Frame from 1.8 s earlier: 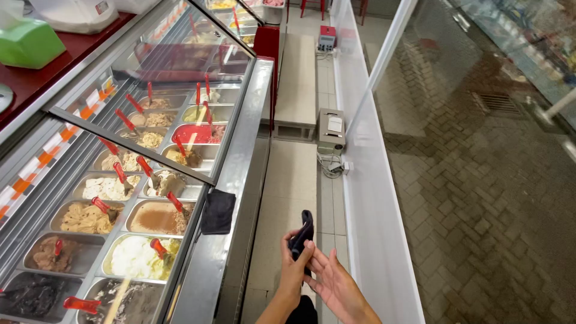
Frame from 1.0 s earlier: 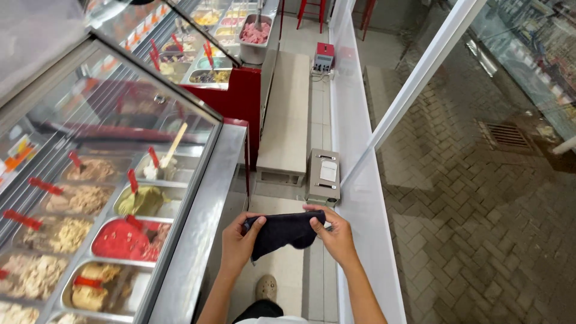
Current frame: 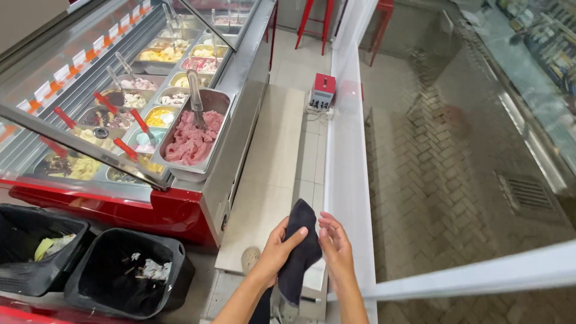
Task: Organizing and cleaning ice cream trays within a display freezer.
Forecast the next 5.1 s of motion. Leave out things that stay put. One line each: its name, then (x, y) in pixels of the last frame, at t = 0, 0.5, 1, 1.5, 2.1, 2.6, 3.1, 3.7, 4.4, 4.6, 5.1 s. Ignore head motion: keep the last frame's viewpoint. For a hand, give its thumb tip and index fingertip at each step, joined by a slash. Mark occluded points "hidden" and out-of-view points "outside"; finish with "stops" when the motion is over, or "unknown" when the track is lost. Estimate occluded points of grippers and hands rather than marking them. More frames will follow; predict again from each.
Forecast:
dark navy cleaning cloth: (301, 249) (303, 99) (261, 54) (217, 59) (205, 96) (201, 72) (217, 107) (196, 67) (221, 107) (220, 92) (204, 75)
left hand: (304, 233)/(308, 218) (304, 87)/(303, 80) (249, 67)/(248, 67) (242, 109)/(235, 113) (229, 95)/(230, 99) (229, 99)/(232, 101) (230, 100)/(233, 102) (233, 100)/(232, 98) (230, 107)/(232, 106) (231, 109)/(234, 108) (228, 97)/(230, 100)
right hand: (321, 231)/(319, 222) (311, 98)/(305, 99) (263, 39)/(252, 47) (212, 55)/(211, 64) (212, 94)/(205, 101) (200, 81)/(204, 78) (219, 110)/(214, 109) (196, 72)/(198, 72) (222, 111)/(221, 111) (221, 96)/(224, 100) (204, 82)/(203, 84)

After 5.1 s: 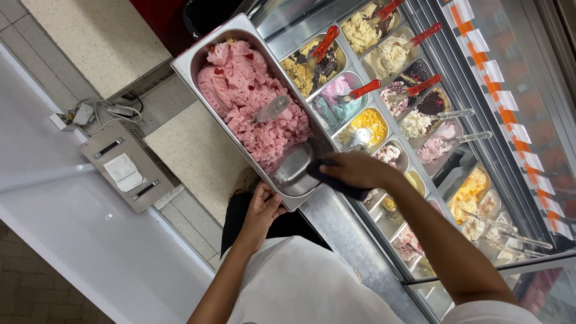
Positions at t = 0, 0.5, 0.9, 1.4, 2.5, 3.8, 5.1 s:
dark navy cleaning cloth: (338, 180) (335, 183) (336, 186) (328, 168) (306, 186) (297, 224) (472, 318)
left hand: (282, 193)/(278, 192) (281, 194)/(274, 194) (282, 194)/(276, 195) (282, 193)/(275, 193) (280, 194)/(274, 195) (258, 202)/(269, 197) (492, 323)/(489, 297)
right hand: (321, 169)/(330, 171) (323, 177)/(317, 166) (317, 174)/(322, 169) (309, 158)/(320, 154) (293, 181)/(295, 185) (312, 215)/(297, 221) (467, 309)/(452, 282)

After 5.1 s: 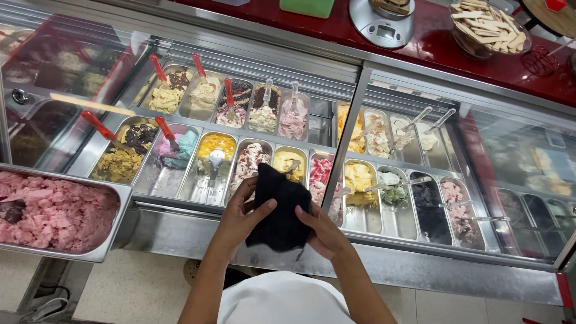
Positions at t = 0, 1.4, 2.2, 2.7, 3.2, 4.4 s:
dark navy cleaning cloth: (279, 212) (254, 237) stops
white paper tissue: hidden outside outside outside (219, 180) (92, 227)
left hand: (273, 202)/(268, 184) (185, 249)/(190, 245) (211, 201)/(220, 193) (213, 177)/(197, 153) (229, 205)/(226, 192) (48, 276)/(58, 269)
right hand: (298, 208)/(291, 199) outside outside outside (210, 151)/(209, 141) (98, 217)/(98, 208)

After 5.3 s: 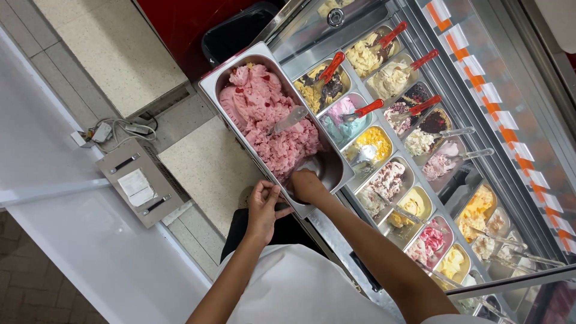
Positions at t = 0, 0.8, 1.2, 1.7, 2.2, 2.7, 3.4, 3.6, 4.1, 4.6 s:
white paper tissue: (306, 167) (296, 187) (300, 193) (296, 179) (293, 197) (355, 174) (308, 186) (316, 157) (308, 182) (323, 147)
left hand: (277, 186)/(275, 189) (278, 186)/(282, 190) (276, 188)/(279, 190) (282, 200)/(291, 197) (288, 201)/(292, 196) (284, 199)/(286, 201) (291, 196)/(287, 201) stops
right hand: (297, 186)/(298, 186) (297, 195)/(293, 190) (311, 194)/(294, 186) (302, 182)/(308, 181) (300, 198)/(291, 192) (367, 182)/(358, 166) (320, 180)/(320, 181) (321, 155)/(324, 159) (321, 172)/(321, 174) (328, 148)/(328, 152)

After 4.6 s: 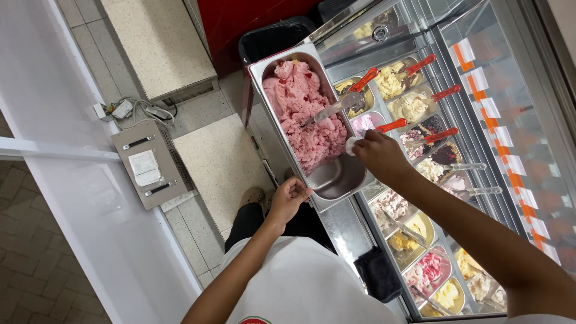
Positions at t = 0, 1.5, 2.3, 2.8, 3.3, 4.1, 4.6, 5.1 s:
white paper tissue: (353, 145) (322, 171) (309, 180) (333, 177) (311, 186) (327, 172) (325, 190) (324, 173)
left hand: (312, 190)/(305, 193) (309, 188)/(306, 189) (306, 190)/(303, 191) (300, 184)/(307, 188) (301, 185)/(307, 179) (302, 185)/(309, 189) stops
right hand: (358, 146)/(357, 149) (322, 185)/(319, 189) (314, 191)/(313, 190) (343, 179)/(331, 176) (317, 188)/(311, 189) (341, 166)/(339, 172) (326, 190)/(318, 190) (328, 186)/(328, 185)

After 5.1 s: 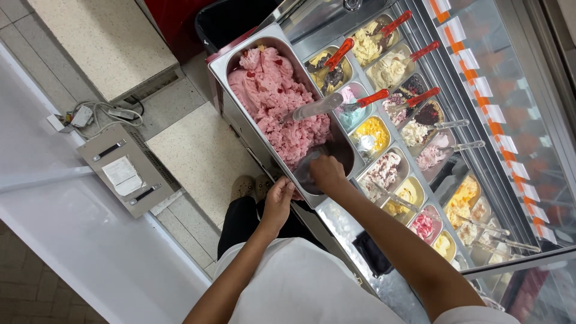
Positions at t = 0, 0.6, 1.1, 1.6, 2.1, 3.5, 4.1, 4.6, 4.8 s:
white paper tissue: (313, 164) (338, 159) (331, 183) (311, 188) (354, 164) outside hidden hidden hidden
left hand: (292, 183)/(300, 187) (297, 188)/(299, 190) (294, 186)/(294, 188) (252, 179)/(269, 174) (204, 132)/(205, 128) (222, 74)/(218, 75) outside outside outside
right hand: (319, 177)/(319, 176) (351, 161)/(344, 156) (335, 191)/(330, 180) (325, 188)/(326, 166) (373, 163)/(376, 150) outside outside (345, 266)/(352, 259) (371, 264)/(375, 255)

